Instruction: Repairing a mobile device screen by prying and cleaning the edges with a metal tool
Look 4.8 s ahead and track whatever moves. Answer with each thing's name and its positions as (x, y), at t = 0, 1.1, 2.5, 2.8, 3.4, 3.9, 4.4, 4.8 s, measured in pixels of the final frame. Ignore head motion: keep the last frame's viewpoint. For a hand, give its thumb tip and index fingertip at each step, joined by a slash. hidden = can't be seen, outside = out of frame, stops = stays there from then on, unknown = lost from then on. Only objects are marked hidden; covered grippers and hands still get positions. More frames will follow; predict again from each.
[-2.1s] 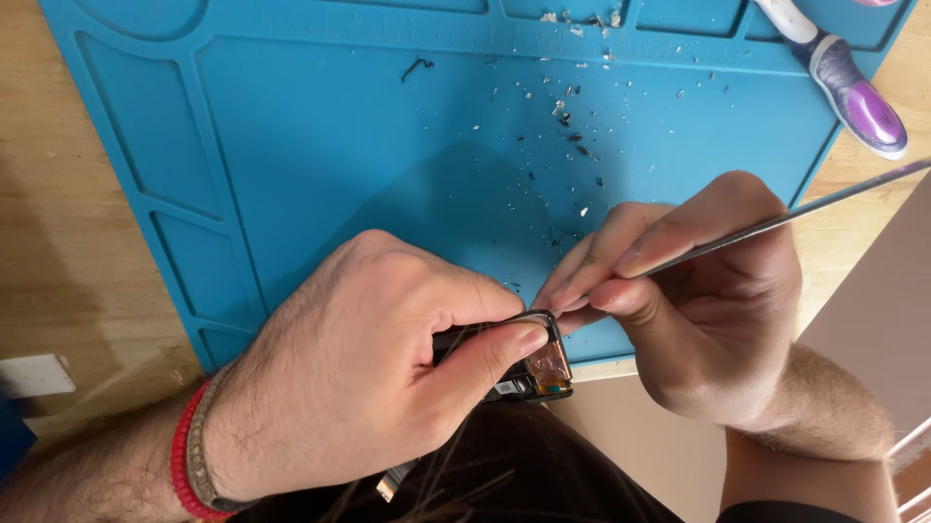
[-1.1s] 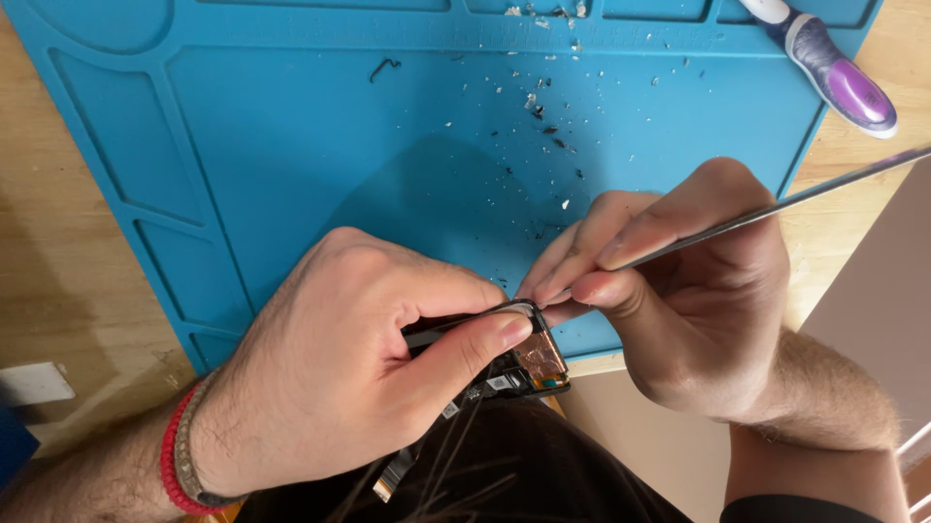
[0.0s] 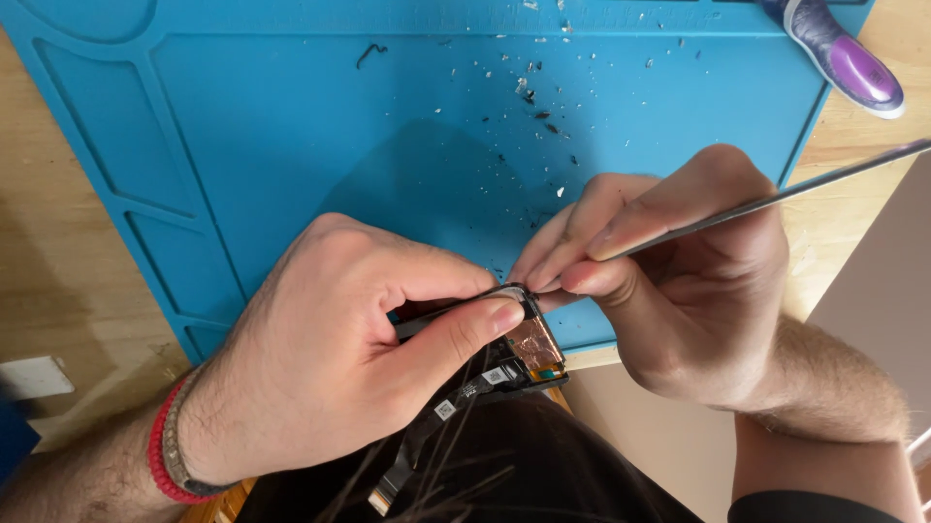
black phone screen assembly with flex cable: (457, 389) (450, 387) (446, 387) (440, 386) (426, 413) (428, 415) (448, 411) (455, 395)
silver metal scalpel tool: (735, 212) (736, 213) (778, 181) (836, 135) (898, 153) (907, 99) (879, 104) (813, 240)
left hand: (520, 301)/(478, 359) (516, 303)/(519, 353) (520, 300)/(507, 351) (512, 290)/(389, 340) (524, 313)/(539, 338) (523, 334)/(526, 331) (535, 358)/(508, 355) (534, 336)/(515, 342)
right hand: (579, 268)/(606, 247) (576, 267)/(600, 251) (582, 268)/(597, 267) (646, 233)/(686, 201) (682, 221)/(718, 186) (657, 220)/(693, 178) (625, 221)/(693, 168) (628, 340)/(762, 331)

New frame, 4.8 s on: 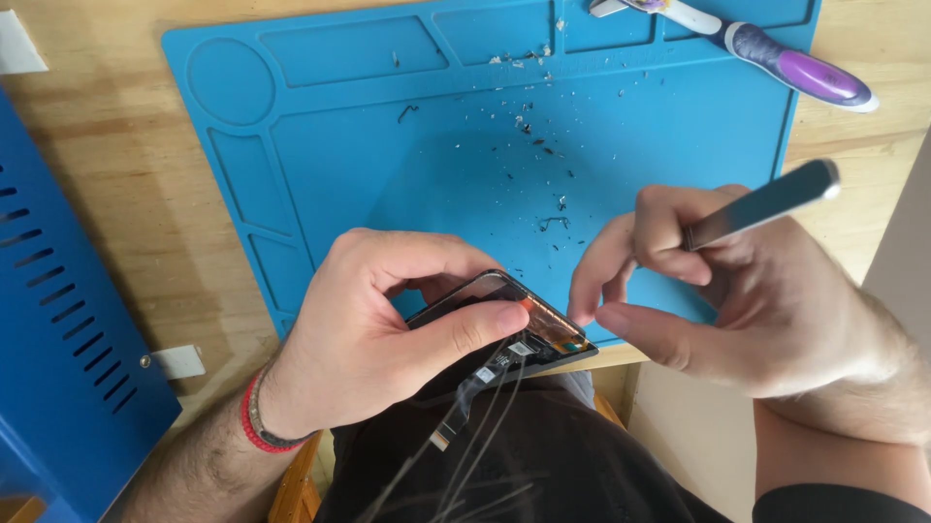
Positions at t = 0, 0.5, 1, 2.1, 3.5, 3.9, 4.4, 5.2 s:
black phone screen assembly with flex cable: (473, 356) (471, 333) (463, 322) (458, 341) (501, 355) (472, 357) (434, 260) (457, 331)
silver metal scalpel tool: (727, 222) (695, 253) (611, 324) (653, 249) (753, 222) (827, 140) (592, 204) (892, 95)
left hand: (528, 310)/(517, 318) (525, 305)/(498, 318) (511, 280)/(478, 304) (508, 272)/(456, 317) (524, 326)/(479, 338) (495, 277)/(437, 319) (370, 207)/(344, 178) (516, 274)/(510, 241)
right hand: (605, 313)/(700, 295) (581, 326)/(698, 282) (548, 286)/(635, 301) (563, 282)/(669, 275) (607, 358)/(727, 277) (691, 184)/(796, 212) (535, 320)/(614, 270) (856, 136)/(707, 170)

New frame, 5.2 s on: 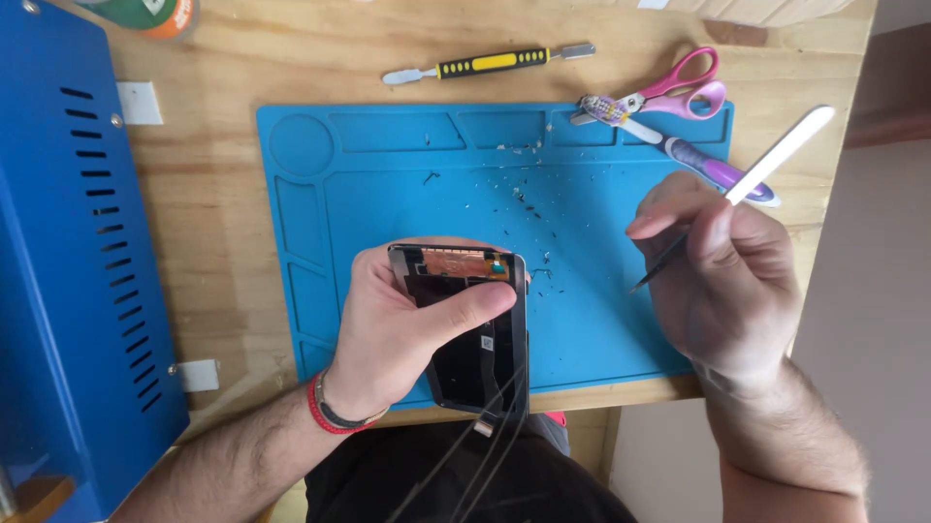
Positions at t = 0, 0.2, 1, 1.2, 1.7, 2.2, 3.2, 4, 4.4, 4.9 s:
silver metal scalpel tool: (735, 193) (692, 227) (664, 239) (659, 249) (658, 257) (661, 258) (658, 249) (661, 240) stops
left hand: (515, 293)/(511, 271) (513, 286)/(505, 269) (520, 279)/(515, 264) (522, 282)/(509, 265) (522, 281)/(512, 267) (522, 280)/(512, 267) (523, 280)/(513, 273) (519, 276)/(510, 267) (521, 275)/(510, 250) (521, 274)/(511, 265)
right hand: (719, 214)/(641, 232) (653, 260)/(661, 241) (572, 271)/(601, 250) (562, 275)/(594, 260) (561, 281)/(592, 263) (560, 281)/(592, 264) (556, 285)/(589, 271) (572, 264)/(589, 250) (579, 259)/(594, 249) (582, 264)/(594, 256)

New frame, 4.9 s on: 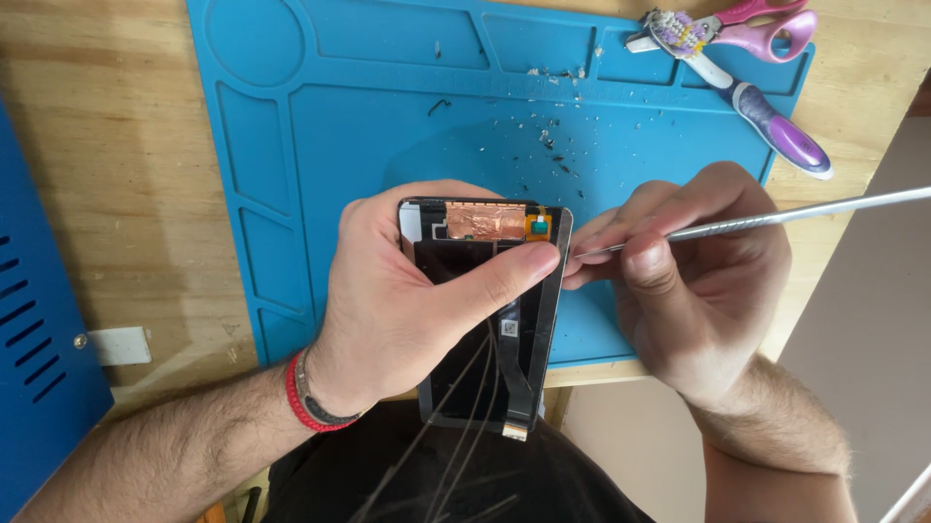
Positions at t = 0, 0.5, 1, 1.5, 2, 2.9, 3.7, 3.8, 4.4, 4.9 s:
silver metal scalpel tool: (756, 221) (750, 219) (752, 224) (753, 222) (754, 224) (750, 227) (752, 229) (751, 225) (759, 222) (694, 264)
left hand: (554, 253)/(538, 236) (554, 251)/(539, 236) (554, 250)/(540, 232) (555, 252)/(539, 236) (553, 251)/(537, 235) (549, 246)/(532, 238) (550, 245)/(533, 238) (548, 247)/(536, 237) (551, 250)/(532, 238) (570, 296)/(550, 268)
right hand: (642, 247)/(651, 234) (635, 239)/(653, 229) (622, 247)/(646, 240) (622, 251)/(642, 237) (624, 254)/(642, 239) (614, 257)/(640, 242) (621, 258)/(641, 239) (628, 248)/(647, 230) (633, 236)/(653, 215) (575, 310)/(575, 271)

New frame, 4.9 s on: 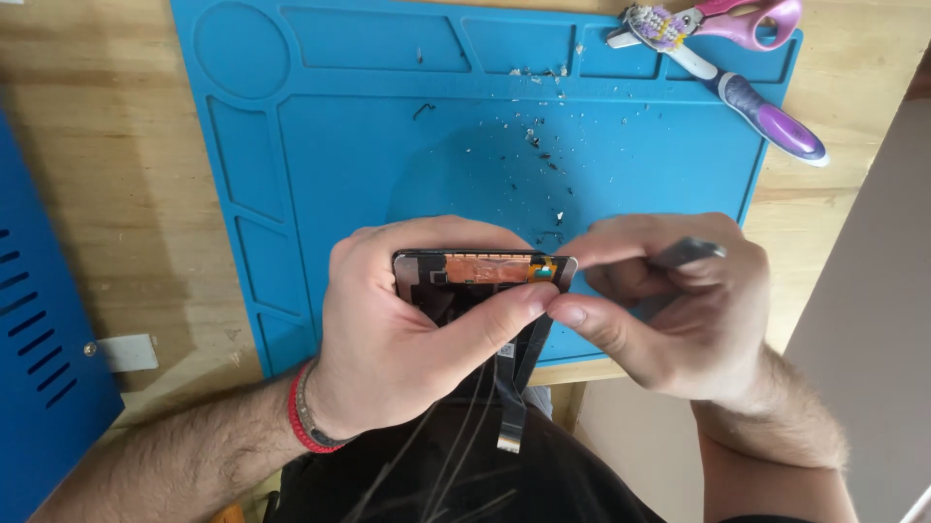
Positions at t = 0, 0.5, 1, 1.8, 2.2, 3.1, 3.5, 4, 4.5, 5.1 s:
black phone screen assembly with flex cable: (480, 312) (476, 343) (479, 347) (458, 320) (471, 252) (489, 267) (486, 269) (484, 272) (483, 265) (487, 282)
silver metal scalpel tool: (676, 257) (699, 260) (765, 215) (588, 288) (621, 261) (608, 283) (640, 262) (638, 235) (583, 250) (618, 230)
left hand: (551, 293)/(533, 266) (550, 281)/(534, 258) (555, 288)/(543, 279) (517, 245)/(498, 222) (527, 263)/(495, 192) (540, 280)/(518, 220) (540, 279)/(513, 212) (540, 279)/(514, 210) (533, 264)/(504, 216) (549, 284)/(521, 214)
right hand: (561, 307)/(560, 268) (590, 268)/(582, 272) (614, 237)/(616, 234) (539, 327)/(542, 311) (549, 290)/(555, 295) (552, 286)/(559, 273) (563, 265)/(568, 273) (566, 274)/(574, 277) (552, 265)/(547, 259) (579, 280)/(588, 299)

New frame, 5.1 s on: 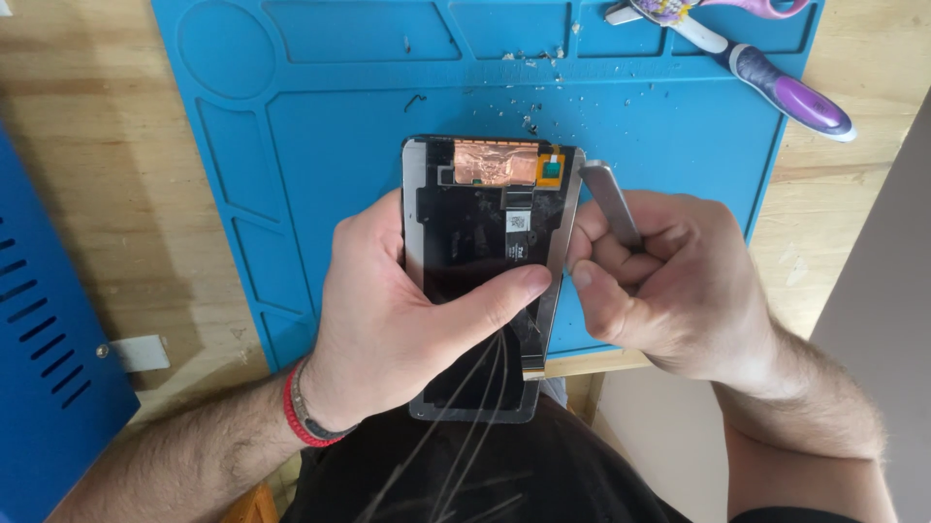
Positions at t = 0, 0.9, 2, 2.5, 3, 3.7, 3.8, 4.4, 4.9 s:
black phone screen assembly with flex cable: (480, 273) (491, 288) (459, 266) (457, 253) (457, 249) (465, 255) stops
silver metal scalpel tool: (618, 215) (749, 112) (741, 168) (738, 163) (718, 198) (735, 205) (734, 206) (739, 215) (741, 214)
left hand: (543, 274)/(514, 203) (551, 292)/(537, 217) (518, 259)/(497, 181) (504, 260)/(478, 166) (509, 236)/(480, 177) (530, 254)/(508, 201) (531, 256)/(511, 194) (527, 249)/(503, 192) (524, 242)/(490, 176)
right hand: (579, 269)/(588, 288) (656, 183)/(678, 209) (639, 229)/(634, 200) (608, 247)/(629, 224) (583, 282)/(599, 251) (611, 248)/(638, 220) (610, 248)/(637, 221) (599, 242)/(631, 215) (587, 239)/(626, 224)

